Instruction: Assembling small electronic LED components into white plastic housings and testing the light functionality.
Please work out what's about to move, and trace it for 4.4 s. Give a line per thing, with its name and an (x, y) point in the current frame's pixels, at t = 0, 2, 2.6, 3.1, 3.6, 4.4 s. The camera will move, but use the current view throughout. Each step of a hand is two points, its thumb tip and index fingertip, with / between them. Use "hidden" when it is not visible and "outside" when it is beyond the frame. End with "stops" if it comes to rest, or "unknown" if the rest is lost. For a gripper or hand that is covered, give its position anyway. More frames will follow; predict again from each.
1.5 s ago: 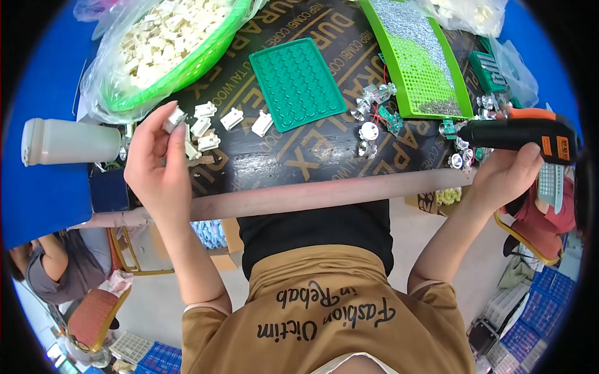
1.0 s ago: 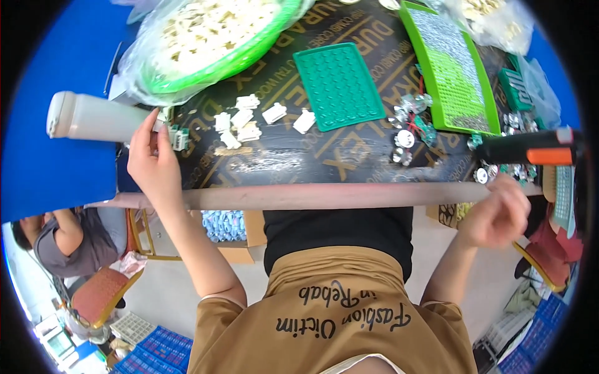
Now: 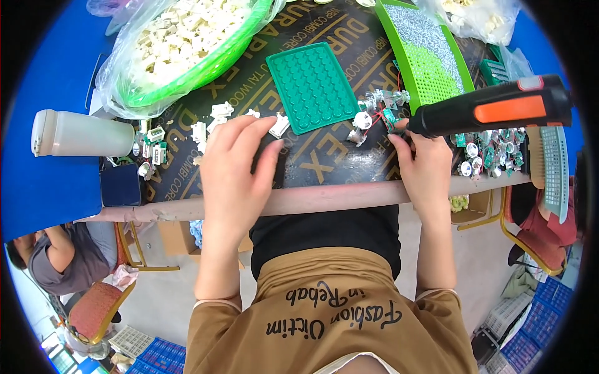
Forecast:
white plastic housing: (279, 125) (286, 128) (286, 130) (307, 149) (305, 152) (336, 163)
green circuit board with LED reflector: (397, 127) hidden (397, 131) (443, 145) (399, 156) (371, 157)
left hand: (273, 143)/(270, 124) (291, 141)/(290, 116) (289, 142)/(289, 115) (275, 144)/(311, 128) (314, 155)/(330, 134) (341, 176)/(331, 122)
right hand: (401, 137)/(405, 127) (448, 106)/(453, 99) (398, 139)/(405, 130) (451, 148)/(452, 137) (404, 156)/(405, 125) (380, 166)/(379, 153)

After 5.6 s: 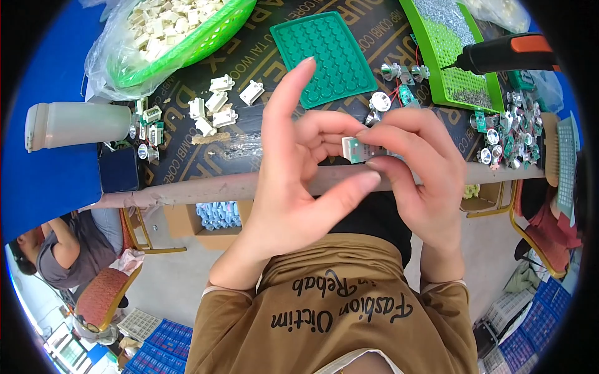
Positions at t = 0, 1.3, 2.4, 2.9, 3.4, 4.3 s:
black and orange electric screwdriver: (507, 53) (507, 53) (507, 53) (507, 53) (530, 46) (523, 36)
white plastic housing: (350, 149) (351, 119) (360, 118) (369, 120) (359, 125) (365, 127)
green circuit board with LED reflector: (363, 151) (360, 130) (366, 138) (376, 138) (365, 141) (370, 141)
left hand: (366, 172)/(298, 62) (363, 140)/(357, 116) (366, 122)/(372, 126) (373, 128)/(376, 126) (369, 135)/(364, 132) (373, 136)/(370, 133)
right hand: (379, 159)/(375, 136) (378, 148)/(388, 129) (401, 340)/(402, 351) unknown

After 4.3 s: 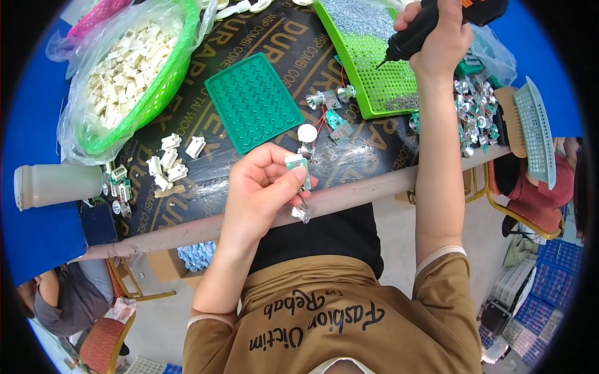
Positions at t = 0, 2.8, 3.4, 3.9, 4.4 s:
black and orange electric screwdriver: (442, 19) hidden hidden (487, 69) (444, 23)
white plastic housing: (294, 161) (306, 167) (305, 168) (313, 159) (300, 160)
green circuit board with LED reflector: (301, 173) (315, 165) (311, 167) (319, 169) (309, 165)
left hand: (302, 168)/(300, 165) (319, 174)/(309, 173) (318, 175)/(305, 177) (314, 177)/(311, 151) (304, 165)/(310, 144)

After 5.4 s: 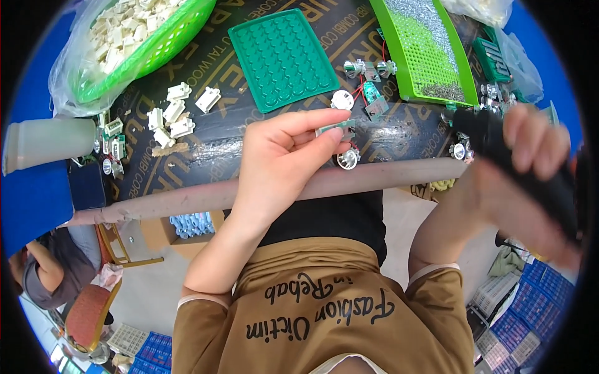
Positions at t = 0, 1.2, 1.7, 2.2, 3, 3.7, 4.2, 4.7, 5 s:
black and orange electric screwdriver: (519, 168) (456, 223) (453, 222) (432, 219) (526, 76) (504, 60) stops
white plastic housing: (328, 132) (328, 138) (323, 140) (319, 142) (326, 138) (315, 119) (328, 133) stops
green circuit board with LED reflector: (341, 129) (339, 136) (335, 137) (331, 139) (341, 137) (330, 126) (337, 145) stops
right hand: (545, 277)/(557, 161) outside/(533, 290) outside/(542, 290) outside/(499, 302) unknown

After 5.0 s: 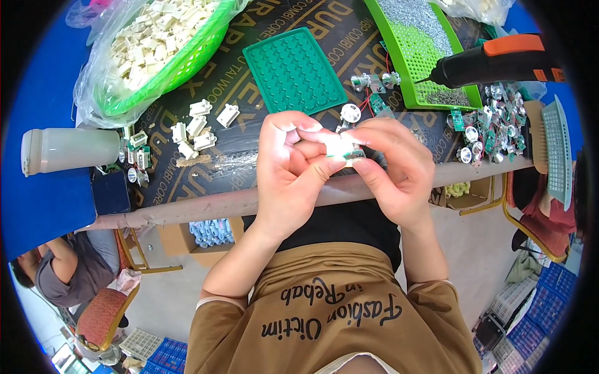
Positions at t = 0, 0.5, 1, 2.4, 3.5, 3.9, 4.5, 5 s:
white plastic housing: (339, 146) (340, 146) (329, 152) (152, 188) stops
green circuit board with LED reflector: (350, 155) (351, 156) (347, 157) (156, 182) stops
white plastic housing: (227, 115) (227, 115) (227, 115) (307, 158) (298, 137) (322, 140) (326, 154) (316, 154)
green circuit board with LED reflector: (380, 107) (380, 107) (380, 107) (380, 113) (426, 114) (387, 129) (338, 151) (331, 160)
left hand: (337, 161)/(311, 123) (340, 162)/(313, 124) (338, 165)/(329, 139) (301, 169)/(305, 144) (292, 141)/(294, 115) (322, 153)/(321, 120) (336, 171)/(340, 132) (327, 162)/(300, 112)
right hand: (355, 161)/(353, 136) (355, 164)/(352, 137) (363, 182)/(367, 125) (401, 129)/(396, 114) (441, 119)/(444, 90) (406, 138)/(406, 108) (355, 147)/(356, 136) (342, 171)/(341, 143)

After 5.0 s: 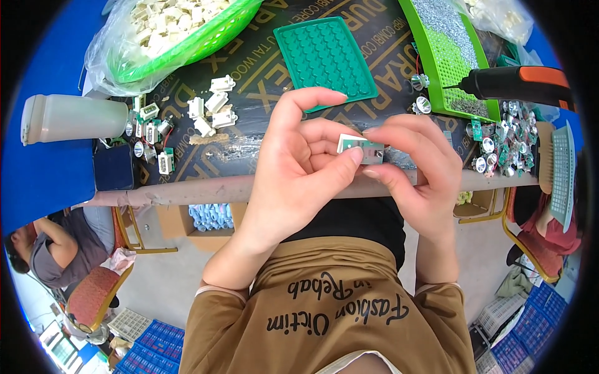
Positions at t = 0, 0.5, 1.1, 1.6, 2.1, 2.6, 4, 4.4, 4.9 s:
black and orange electric screwdriver: (517, 85) (517, 85) (517, 85) (517, 85) (522, 84) (526, 51) (507, 35) (496, 34) (491, 37)
white plastic housing: (349, 144) (350, 139) (357, 155) (360, 129) (359, 119) (359, 122) (376, 118) stops
green circuit board with LED reflector: (366, 151) (367, 150) (364, 161) (369, 138) (372, 136) (372, 138) (386, 135) stops
left hand: (360, 153)/(336, 98) (352, 149)/(333, 94) (367, 167)/(341, 94) (373, 149)/(374, 118) (368, 126)/(377, 119) (372, 131)/(374, 127) (389, 129)/(393, 124) (384, 131)/(388, 128) (386, 130)/(391, 123)
right hand: (372, 164)/(376, 136) (370, 158)/(376, 136) (379, 161)/(374, 144) (385, 148)/(386, 136) (533, 101)/(540, 75) (530, 49)/(522, 29) unknown

